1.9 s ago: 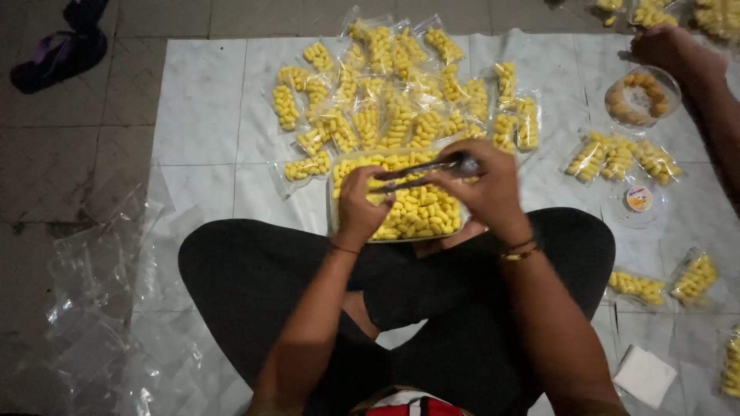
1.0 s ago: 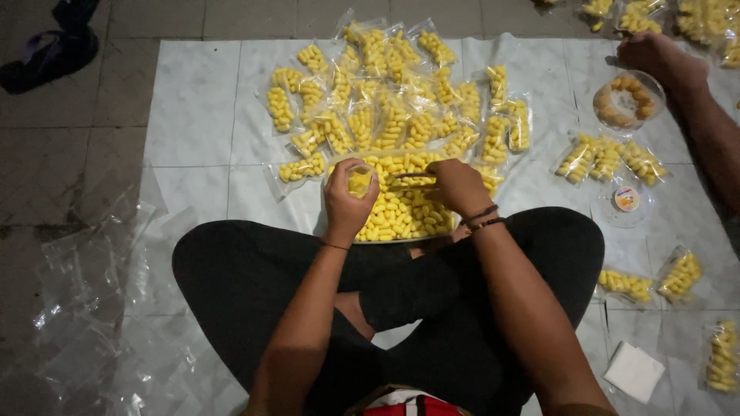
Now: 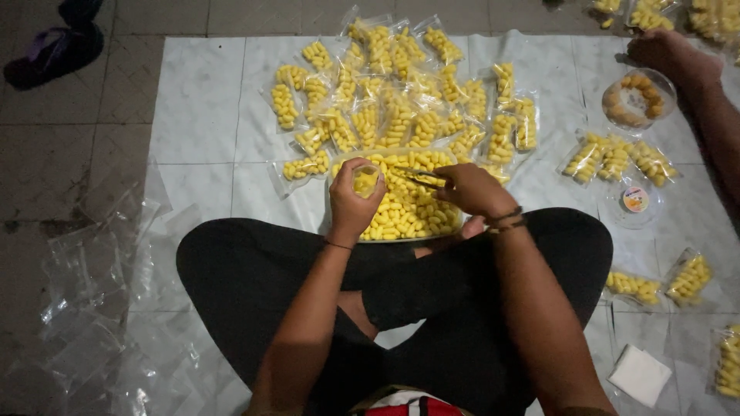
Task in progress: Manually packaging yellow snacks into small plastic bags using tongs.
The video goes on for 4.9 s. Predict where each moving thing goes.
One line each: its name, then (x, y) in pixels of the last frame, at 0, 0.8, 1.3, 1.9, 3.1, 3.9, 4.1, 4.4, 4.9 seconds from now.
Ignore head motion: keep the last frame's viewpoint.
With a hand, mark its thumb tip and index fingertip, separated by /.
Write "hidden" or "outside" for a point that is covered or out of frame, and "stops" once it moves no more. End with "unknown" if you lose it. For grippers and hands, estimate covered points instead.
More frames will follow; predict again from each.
metal tongs: (432, 179) (420, 180) (437, 172) (429, 173) (426, 199) (441, 189) (449, 160) (441, 181) (438, 173)
small clear plastic bag of yellow snacks: (365, 181) (369, 184) (362, 182) (367, 186) (386, 199) (377, 192) (370, 188) stops
left hand: (380, 178)/(367, 163) (383, 182)/(373, 164) (370, 179)/(365, 166) (376, 184)/(374, 170) (399, 194)/(399, 183) (392, 192)/(385, 175) (382, 181)/(372, 170) stops
right hand: (437, 192)/(435, 175) (427, 203)/(420, 172) (432, 187)/(439, 167) (431, 185)/(432, 168) (420, 216)/(419, 194) (449, 207)/(442, 178) (452, 178)/(452, 155) (434, 192)/(438, 173) (440, 186)/(439, 167)

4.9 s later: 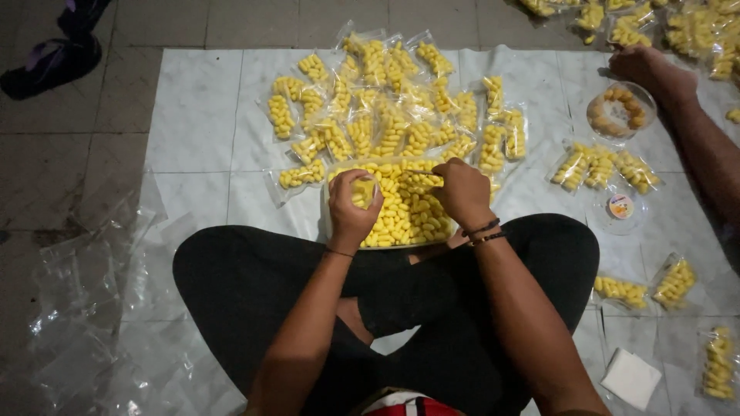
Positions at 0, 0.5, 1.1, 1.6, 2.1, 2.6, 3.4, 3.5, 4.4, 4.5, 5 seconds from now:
metal tongs: (432, 179) (434, 181) (426, 197) (418, 202) (444, 193) (451, 177) (447, 175) (446, 174) (414, 208) (415, 205) (435, 201)
small clear plastic bag of yellow snacks: (363, 193) (370, 196) (379, 199) (385, 205) (381, 200) (374, 197) (376, 198) (375, 198) (391, 207) (387, 204) (383, 202)
left hand: (374, 187)/(366, 174) (383, 194)/(374, 178) (391, 201)/(381, 174) (399, 206)/(389, 177) (391, 196)/(383, 173) (384, 197)/(376, 173) (387, 196)/(379, 173) (386, 196)/(377, 173) (403, 203)/(392, 176) (399, 200)/(386, 173) (397, 200)/(383, 172)
right hand: (434, 192)/(433, 174) (432, 193)/(433, 178) (439, 214)/(433, 189) (419, 219)/(416, 200) (450, 212)/(444, 182) (449, 191)/(454, 173) (440, 187)/(445, 172) (444, 186)/(450, 169) (410, 222)/(408, 202) (414, 222)/(412, 199) (438, 217)/(432, 191)

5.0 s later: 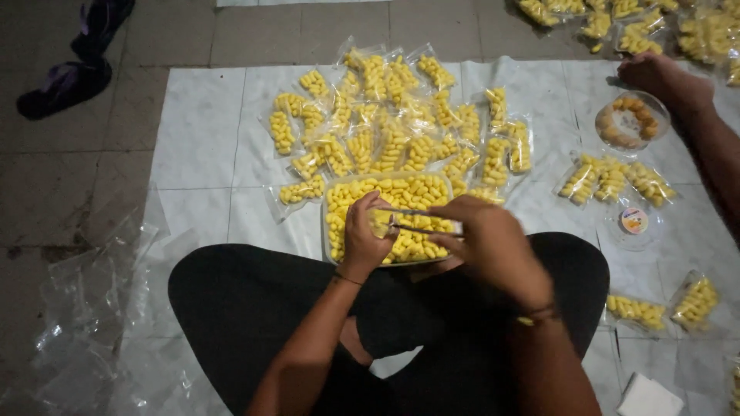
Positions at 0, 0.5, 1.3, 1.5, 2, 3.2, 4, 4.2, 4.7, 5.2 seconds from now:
metal tongs: (430, 223) (460, 200) (447, 197) (450, 198) (443, 206) (427, 232) (462, 211) (462, 219) (453, 222) (447, 222)
small clear plastic bag of yellow snacks: (380, 222) (378, 215) (381, 217) (383, 217) (377, 216) (393, 231) (377, 215) (375, 215) (379, 215) (383, 215)
left hand: (395, 219)/(380, 191) (391, 215)/(376, 188) (395, 217)/(385, 192) (394, 216)/(385, 193) (389, 214)/(377, 189) (405, 229)/(403, 203) (388, 213)/(376, 190) (385, 211)/(374, 189) (389, 212)/(380, 190) (396, 215)/(385, 192)
right hand: (433, 240)/(428, 213) (457, 212)/(463, 194) (444, 210)/(450, 194) (444, 210)/(449, 193) (449, 223)/(447, 196) (423, 245)/(421, 228) (462, 221)/(464, 204) (461, 230)/(465, 213) (448, 230)/(454, 215) (442, 231)/(447, 216)

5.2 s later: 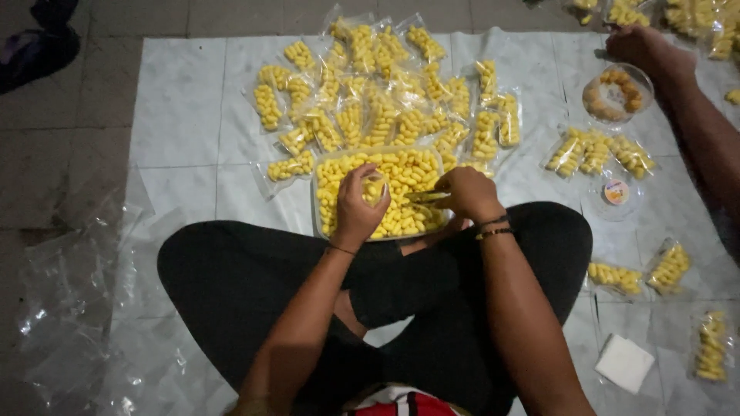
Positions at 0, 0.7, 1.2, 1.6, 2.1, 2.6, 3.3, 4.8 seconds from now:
metal tongs: (437, 195) (443, 168) (418, 200) (408, 198) (410, 207) (450, 185) (436, 210) (421, 208)
small clear plastic bag of yellow snacks: (373, 188) (371, 191) (385, 204) (378, 202) (387, 209) (373, 193) stops
left hand: (387, 188)/(375, 164) (382, 188)/(373, 166) (398, 204)/(391, 175) (392, 202)/(381, 173) (402, 211)/(397, 181) (385, 189)/(380, 178) (385, 188)/(378, 176) (382, 185)/(374, 171)
right hand: (433, 204)/(436, 189) (448, 190)/(446, 161) (422, 213)/(418, 194) (404, 213)/(401, 194) (408, 220)/(404, 206) (454, 198)/(453, 177) (433, 219)/(435, 202) (419, 216)/(421, 201)

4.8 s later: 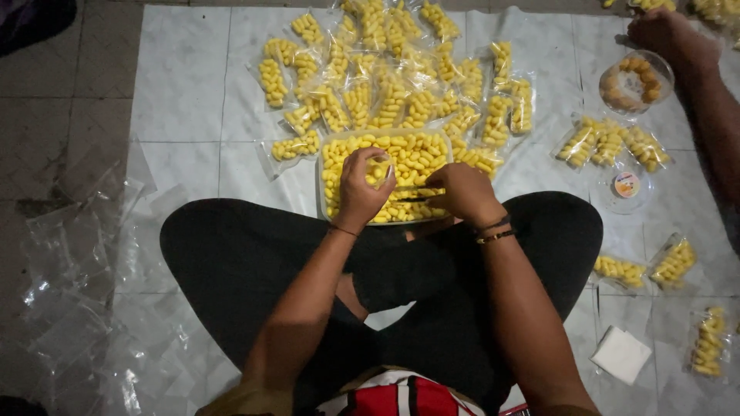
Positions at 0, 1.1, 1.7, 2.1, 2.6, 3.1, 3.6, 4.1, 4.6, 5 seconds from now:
metal tongs: (428, 193) (443, 173) (423, 185) (423, 187) (442, 184) (434, 205) (432, 202) (436, 180) (414, 182) (413, 182)
small clear plastic bag of yellow snacks: (377, 171) (381, 172) (391, 183) (391, 184) (375, 174) (376, 174) (379, 174) (385, 179) stops
left hand: (390, 168)/(383, 152) (393, 173)/(383, 147) (405, 184)/(395, 152) (404, 184)/(398, 155) (390, 169)/(383, 154) (390, 171)/(384, 158) (392, 172)/(386, 157) (397, 183)/(392, 158) stops
right hand: (426, 201)/(428, 186) (452, 188)/(449, 160) (420, 200)/(419, 180) (421, 200)/(418, 180) (442, 201)/(446, 175) (422, 222)/(421, 202) (437, 204)/(435, 190) (444, 197)/(443, 170) (415, 198)/(410, 175) (417, 195)/(414, 180)

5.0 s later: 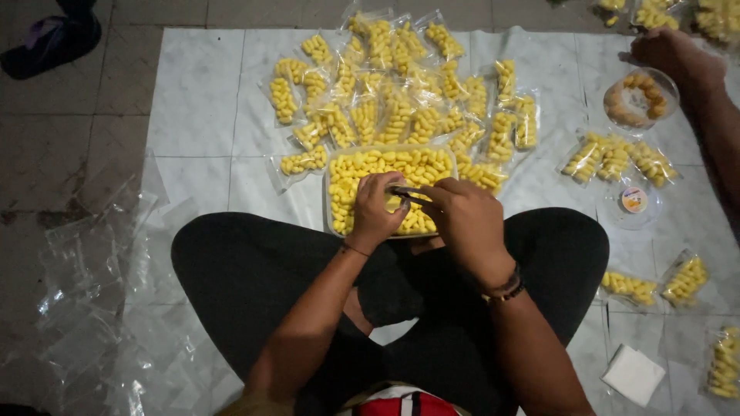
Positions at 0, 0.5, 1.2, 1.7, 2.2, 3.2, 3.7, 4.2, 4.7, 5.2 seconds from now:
metal tongs: (419, 196) (454, 183) (419, 216) (414, 210) (443, 185) (421, 206) (452, 169) (424, 203) (420, 203) (448, 180)
small clear plastic bag of yellow snacks: (393, 198) (376, 185) (376, 185) (378, 185) (378, 186) (391, 197) (376, 184) stops
left hand: (407, 200)/(401, 173) (389, 179)/(382, 167) (392, 179)/(383, 168) (392, 180)/(384, 166) (388, 179)/(383, 167) (405, 192)/(399, 176) (388, 178)/(379, 163) stops
right hand: (422, 209)/(420, 195) (457, 196)/(455, 172) (423, 223)/(420, 211) (413, 216)/(411, 208) (447, 195)/(447, 179) (427, 221)/(422, 201) (460, 191)/(461, 163) (427, 211)/(423, 197) (426, 210)/(422, 200) (456, 198)/(453, 172)

